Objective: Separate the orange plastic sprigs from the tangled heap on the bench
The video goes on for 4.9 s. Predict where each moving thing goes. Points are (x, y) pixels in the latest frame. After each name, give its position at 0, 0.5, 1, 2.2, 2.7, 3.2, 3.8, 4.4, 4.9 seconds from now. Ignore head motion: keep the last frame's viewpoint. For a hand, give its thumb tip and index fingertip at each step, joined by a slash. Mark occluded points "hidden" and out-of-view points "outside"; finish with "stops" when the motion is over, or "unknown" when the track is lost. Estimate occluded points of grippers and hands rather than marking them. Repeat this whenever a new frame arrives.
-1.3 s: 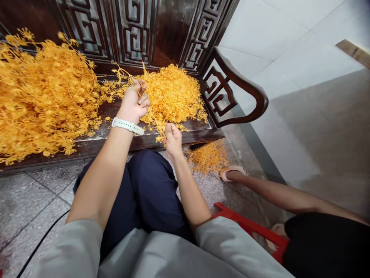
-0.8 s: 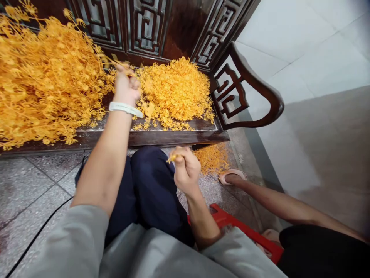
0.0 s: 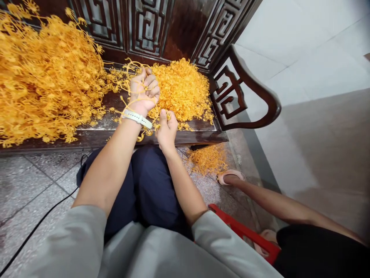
orange plastic sprig: (135, 94) (116, 86) (127, 84) (113, 85) (134, 86) (167, 103) (231, 148) (244, 160) hidden
left hand: (138, 61)/(147, 70) (123, 65)/(122, 66) (126, 61)/(133, 71) (103, 63)/(109, 66) (131, 67)/(137, 74) (172, 82)/(180, 87) (258, 127)/(264, 138) (206, 158)/(208, 150) (144, 115)/(142, 115)
right hand: (162, 108)/(157, 117) (147, 171)/(148, 175) (160, 109)/(156, 116) (177, 170)/(171, 172) unknown

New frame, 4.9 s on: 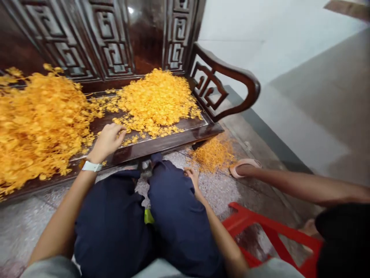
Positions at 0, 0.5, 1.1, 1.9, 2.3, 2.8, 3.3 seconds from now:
orange plastic sprig: hidden hidden hidden (118, 23) (159, 78) (172, 141) (194, 151)
left hand: (126, 132)/(127, 132) (98, 138)/(98, 131) (85, 127)/(62, 117) (87, 115)/(61, 106) (135, 86)/(143, 104) (162, 141)/(154, 144) (178, 149)/(171, 154)
right hand: (185, 164)/(184, 166) (108, 130)/(107, 126) (79, 118)/(80, 116) outside/(125, 21) (160, 51)/(160, 70) (196, 137)/(194, 143) (225, 150)/(220, 158)

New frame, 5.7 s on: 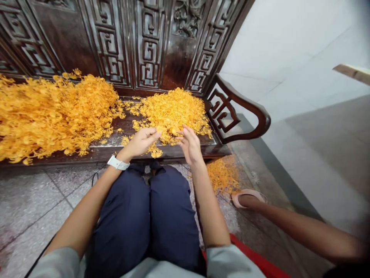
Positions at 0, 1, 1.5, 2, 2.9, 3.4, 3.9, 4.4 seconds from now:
orange plastic sprig: (162, 139) (144, 144) (152, 141) (181, 128) (197, 127) (192, 132) (153, 104) (158, 119)
left hand: (164, 132)/(149, 139) (150, 137)/(141, 144) (159, 131)/(150, 141) (189, 114)/(178, 124) (195, 130)/(191, 128) (192, 136)/(181, 135) (173, 119)/(155, 127) (171, 114)/(155, 125)
right hand: (182, 122)/(181, 120) (330, 172)/(297, 194) (194, 112)/(191, 115) (201, 116)/(195, 124) (208, 109)/(202, 114) (206, 122)/(201, 127) (236, 160)/(234, 164) (195, 124)/(197, 119)

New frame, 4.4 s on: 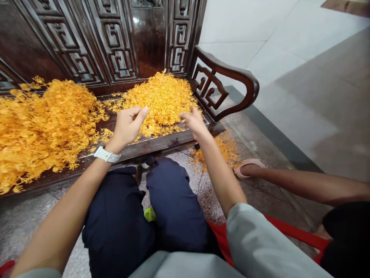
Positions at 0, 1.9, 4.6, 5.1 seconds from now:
orange plastic sprig: (138, 117) (127, 116) (108, 106) (115, 102)
left hand: (151, 109)/(136, 125) (135, 101)/(132, 116) (122, 90)/(125, 107) (119, 86)/(130, 104)
right hand: (181, 113)/(183, 107) (181, 107)/(178, 111) (161, 156)/(175, 168) (203, 93)/(184, 102)

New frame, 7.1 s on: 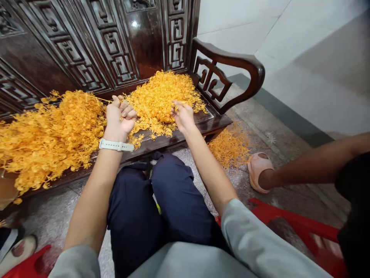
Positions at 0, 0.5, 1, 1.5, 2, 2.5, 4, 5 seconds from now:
orange plastic sprig: (117, 107) (121, 106) (120, 108) (120, 110) (116, 106) hidden (154, 123) (101, 93)
right hand: (174, 101)/(173, 101) (169, 96)/(170, 107) (172, 91)/(170, 104) (153, 116)/(148, 128) (153, 141)/(158, 144) (168, 155)/(179, 168) (162, 91)/(164, 111) (138, 77)/(140, 93)

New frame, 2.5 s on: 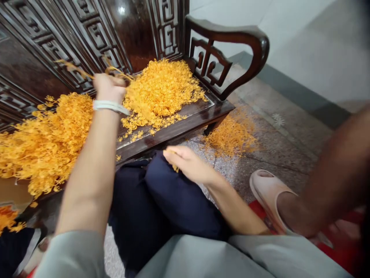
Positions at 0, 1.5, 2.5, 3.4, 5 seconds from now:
orange plastic sprig: hidden (147, 122) (89, 96) (109, 90) hidden
right hand: (164, 154)/(177, 165) (151, 86)/(157, 107) (124, 75)/(131, 91) (119, 93)/(132, 109) (261, 142)/(247, 142)

